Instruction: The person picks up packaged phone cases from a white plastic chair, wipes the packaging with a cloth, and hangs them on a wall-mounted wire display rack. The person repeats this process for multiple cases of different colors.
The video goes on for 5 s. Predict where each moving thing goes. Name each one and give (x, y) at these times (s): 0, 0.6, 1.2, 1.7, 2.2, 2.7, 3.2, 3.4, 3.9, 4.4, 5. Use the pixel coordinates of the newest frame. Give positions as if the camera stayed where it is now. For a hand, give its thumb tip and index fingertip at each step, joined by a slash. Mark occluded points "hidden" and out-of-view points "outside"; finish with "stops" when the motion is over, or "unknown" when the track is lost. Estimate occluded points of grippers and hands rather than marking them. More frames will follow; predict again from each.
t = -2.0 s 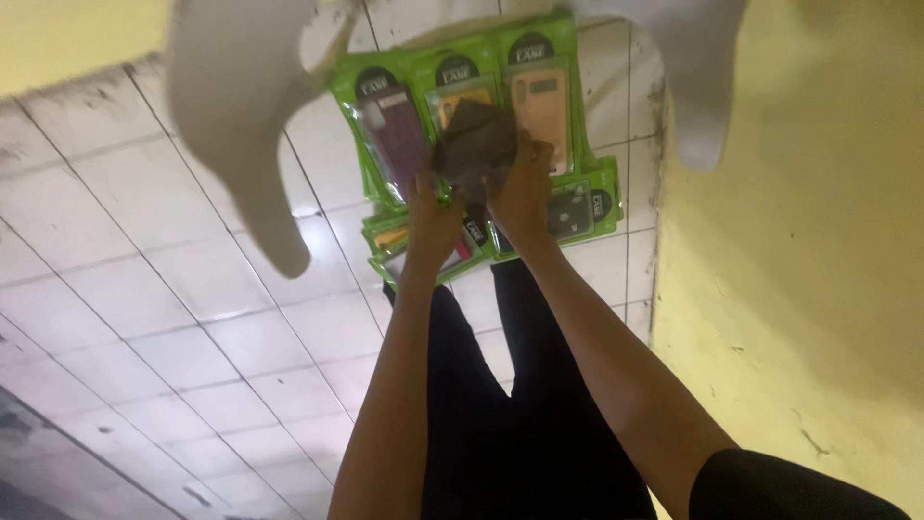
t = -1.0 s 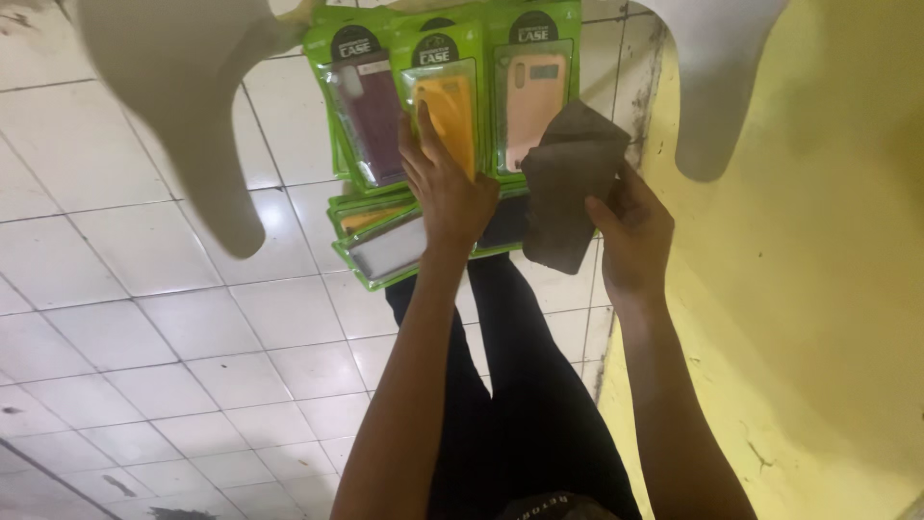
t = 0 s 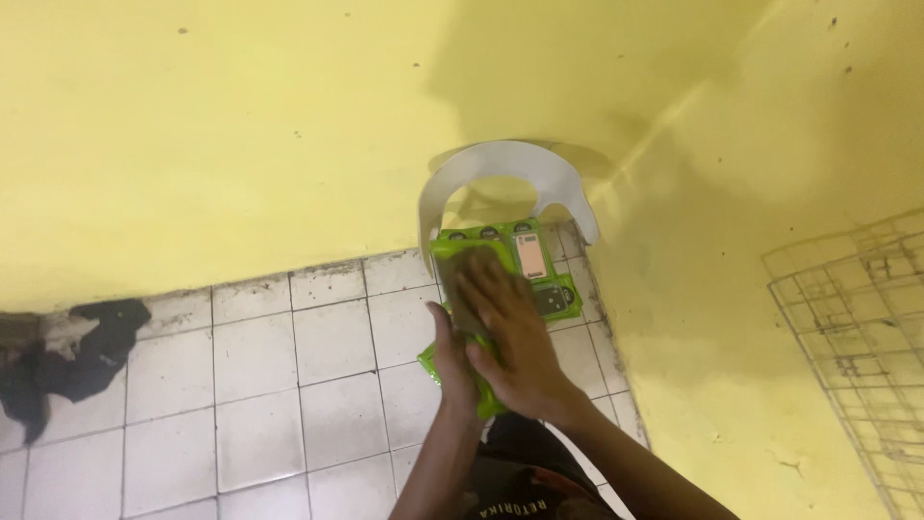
dark gray-brown cloth: (471, 293) (530, 361) (566, 269) (433, 268) (437, 331) (498, 369) (528, 284) (502, 269) stops
orange phone case in green package: (469, 325) (448, 296) (435, 298) (452, 337) (431, 299) (443, 322) (490, 317) (492, 311) (483, 318) (397, 374) (107, 416)
left hand: (426, 308)/(474, 275) (442, 311)/(398, 287) (414, 327)/(430, 297) (407, 321)/(458, 290) (397, 297)/(435, 265) (412, 309)/(443, 286) (469, 302)/(481, 306) (471, 302)/(482, 305) (458, 308)/(474, 309) (357, 380)/(382, 369) (41, 475)/(67, 444)
right hand: (462, 343)/(461, 274) (530, 330)/(517, 312) (575, 283)/(564, 273) (427, 320)/(409, 258) (431, 381)/(423, 315) (510, 405)/(481, 365) (538, 272)/(539, 272) (513, 258)/(514, 260) (510, 268)/(502, 279) (402, 344)/(397, 341) (153, 419)/(149, 408)

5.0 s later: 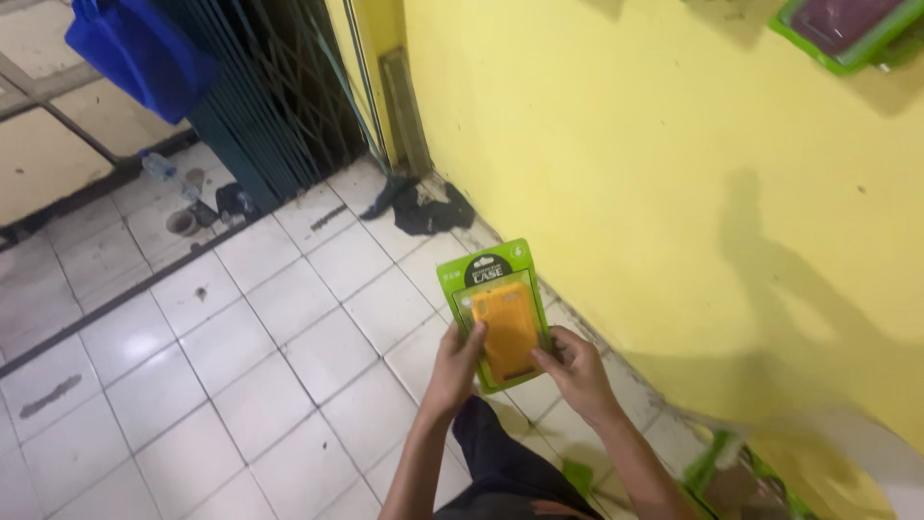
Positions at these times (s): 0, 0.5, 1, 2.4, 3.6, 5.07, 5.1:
orange phone case in green package: (500, 318) (504, 164) (574, 43) hidden hidden hidden hidden
left hand: (481, 324)/(489, 317) (483, 207)/(481, 182) (526, 77)/(542, 51) unknown
right hand: (533, 351)/(530, 341) (518, 208)/(520, 206) (555, 95)/(572, 86) unknown

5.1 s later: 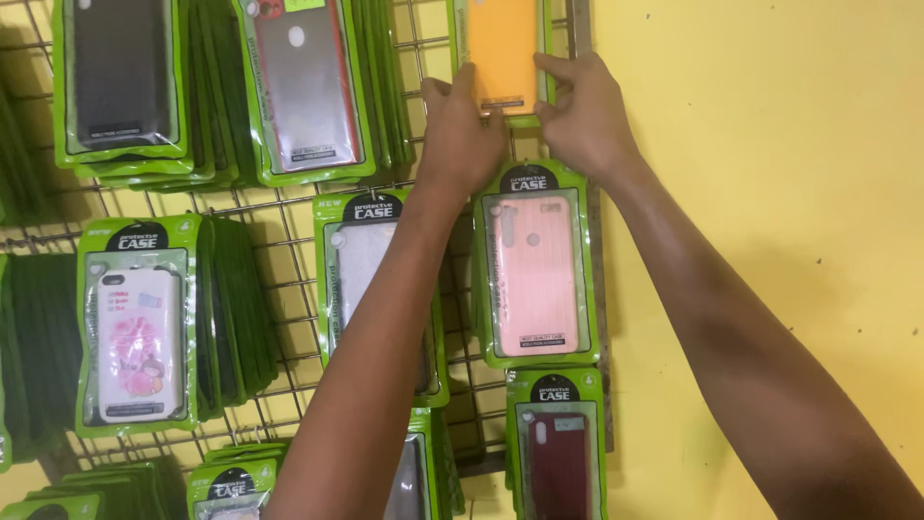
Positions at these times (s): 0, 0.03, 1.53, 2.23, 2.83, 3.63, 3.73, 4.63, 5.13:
left hand: (498, 117)/(469, 64) (500, 118)/(468, 63) outside outside outside outside outside outside outside
right hand: (543, 111)/(545, 61) (544, 111)/(545, 61) outside outside outside outside outside outside outside

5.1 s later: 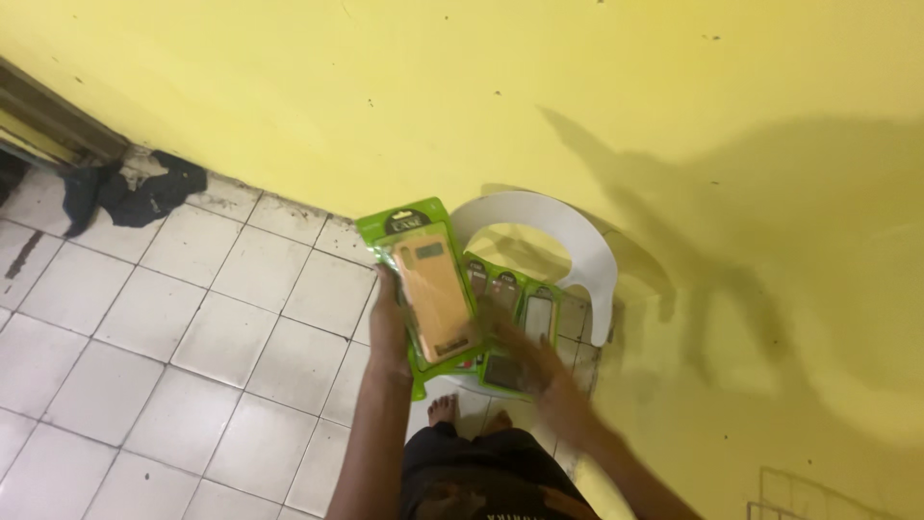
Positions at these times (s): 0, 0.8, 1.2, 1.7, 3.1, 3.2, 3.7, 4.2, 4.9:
dark gray-brown cloth: (505, 339) (493, 326) (473, 313) (417, 303) (518, 322) (512, 335) (515, 322) (521, 331) (521, 331)
pink phone case in green package: (427, 289) (418, 266) (466, 302) (424, 307) (434, 353) (446, 368) (472, 386) (427, 451) outside
left hand: (379, 262)/(432, 245) (367, 246)/(418, 221) (467, 286)/(470, 253) (382, 295)/(414, 256) (420, 351)/(412, 330) (435, 367)/(425, 350) (461, 389)/(448, 382) (418, 460)/(402, 442) outside
right hand: (519, 369)/(511, 319) (502, 389)/(486, 338) (484, 373)/(477, 318) (417, 357)/(402, 294) (534, 336)/(542, 325) (530, 333)/(540, 324) (533, 334)/(539, 331) (426, 404)/(418, 396) outside

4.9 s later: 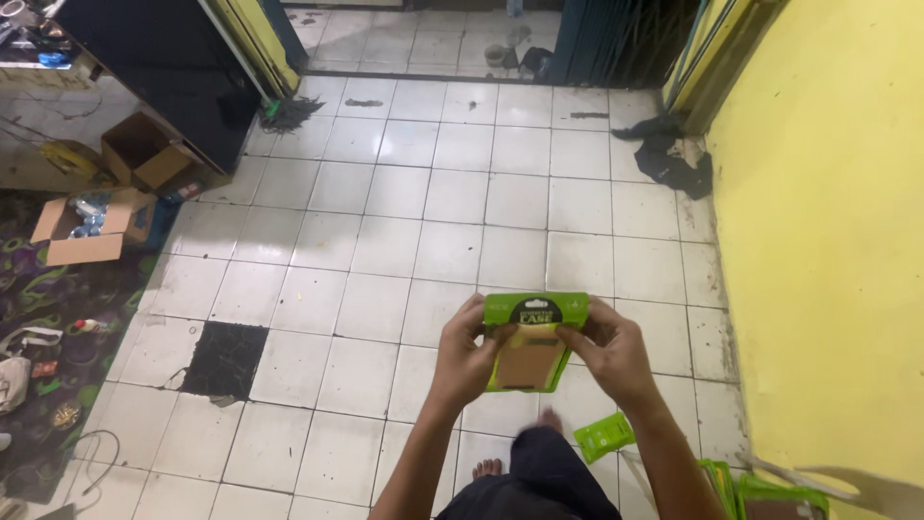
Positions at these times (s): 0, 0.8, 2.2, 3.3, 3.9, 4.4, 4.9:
pink phone case in green package: (530, 342) (586, 122) hidden hidden hidden hidden hidden
left hand: (516, 325)/(520, 311) (562, 106)/(567, 104) unknown
right hand: (559, 330)/(555, 313) (610, 121)/(606, 106) unknown

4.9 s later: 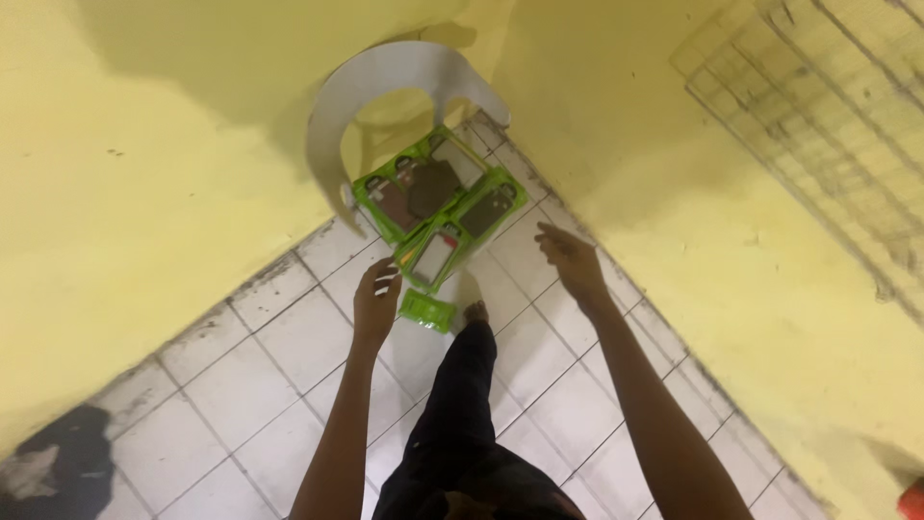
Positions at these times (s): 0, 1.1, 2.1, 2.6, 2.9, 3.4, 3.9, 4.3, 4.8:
dark gray-brown cloth: (432, 188) (450, 167) (586, 351) (687, 443) (688, 376) (619, 403) outside (725, 468) (538, 199)
clear red-accented phone case in green package: (435, 256) (464, 228) (611, 333) (599, 440) (611, 444) (604, 491) (613, 487) (558, 458) (529, 297)
left hand: (398, 278)/(393, 260) (466, 250)/(452, 218) (588, 390)/(563, 314) (638, 518)/(562, 486) (643, 477)/outside outside/(588, 502) outside/(586, 519) outside/(537, 491) (508, 310)/(507, 302)
right hand: (545, 244)/(541, 226) (465, 185)/(446, 147) (607, 327)/(574, 331) (698, 413)/(643, 416) (654, 372)/(620, 373) (651, 383)/(604, 385) (708, 514)/outside (719, 422)/(696, 474) (526, 185)/(522, 179)

